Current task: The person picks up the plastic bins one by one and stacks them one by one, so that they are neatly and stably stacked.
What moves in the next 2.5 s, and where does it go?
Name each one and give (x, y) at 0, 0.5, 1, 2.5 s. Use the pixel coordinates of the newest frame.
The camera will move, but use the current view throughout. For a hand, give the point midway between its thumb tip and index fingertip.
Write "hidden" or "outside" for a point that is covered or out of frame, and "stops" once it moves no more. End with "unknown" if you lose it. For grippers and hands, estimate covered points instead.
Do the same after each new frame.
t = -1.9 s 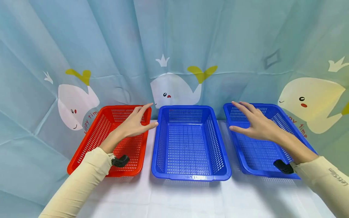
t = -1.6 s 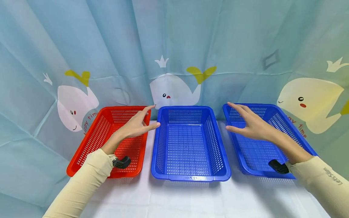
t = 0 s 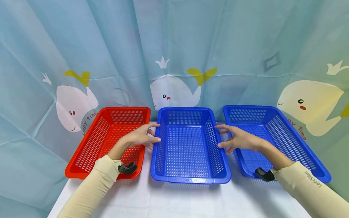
blue plastic basket: (188, 145) (188, 145) (188, 146) (191, 135)
left hand: (167, 133) (166, 136) (166, 136) (165, 126)
right hand: (223, 135) (223, 138) (223, 139) (230, 128)

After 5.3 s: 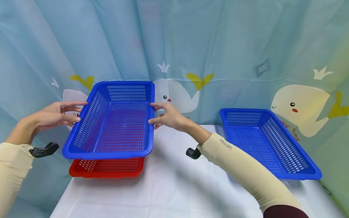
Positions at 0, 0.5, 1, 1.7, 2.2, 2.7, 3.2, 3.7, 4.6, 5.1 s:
blue plastic basket: (116, 120) (111, 124) (112, 132) (114, 139) (115, 142) stops
left hand: (91, 112) (86, 117) (90, 123) (94, 130) (96, 134) (96, 134) (97, 134) stops
right hand: (156, 113) (150, 118) (149, 125) (148, 132) (149, 136) stops

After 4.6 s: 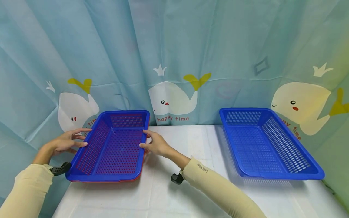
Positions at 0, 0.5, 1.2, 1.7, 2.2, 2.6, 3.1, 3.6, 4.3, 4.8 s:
blue plastic basket: (114, 146) (114, 146) (114, 147) (117, 148) (122, 148) (128, 149) (140, 147) (158, 146) (180, 147) (183, 146)
red plastic basket: (114, 148) (114, 148) (114, 148) (117, 150) (122, 150) (128, 150) (140, 149) (158, 148) (180, 149) (183, 148)
left hand: (96, 137) (97, 137) (97, 138) (100, 140) (105, 140) (110, 139) (121, 139) (138, 138) (159, 137) (162, 136)
right hand: (148, 137) (148, 138) (148, 140) (151, 141) (157, 142) (163, 141) (175, 141) (192, 140) (214, 140) (217, 140)

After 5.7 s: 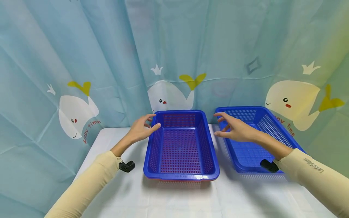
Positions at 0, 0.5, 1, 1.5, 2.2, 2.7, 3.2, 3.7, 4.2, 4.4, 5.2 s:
blue plastic basket: (256, 139) (256, 139) (256, 139) (256, 139) (256, 139) (257, 139) (257, 139) (257, 139) (257, 138) (257, 138) (261, 133)
left hand: (165, 120) (177, 111) (197, 108) (218, 107) (233, 110) (234, 117) (234, 128) (234, 130) (234, 130) (234, 130) (236, 124)
right hand: (221, 125) (232, 118) (254, 114) (274, 113) (284, 117) (288, 123) (288, 127) (289, 129) (289, 128) (289, 128) (295, 124)

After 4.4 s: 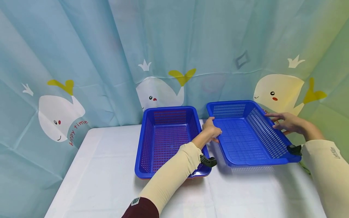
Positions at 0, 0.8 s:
left hand: (224, 126) (227, 119)

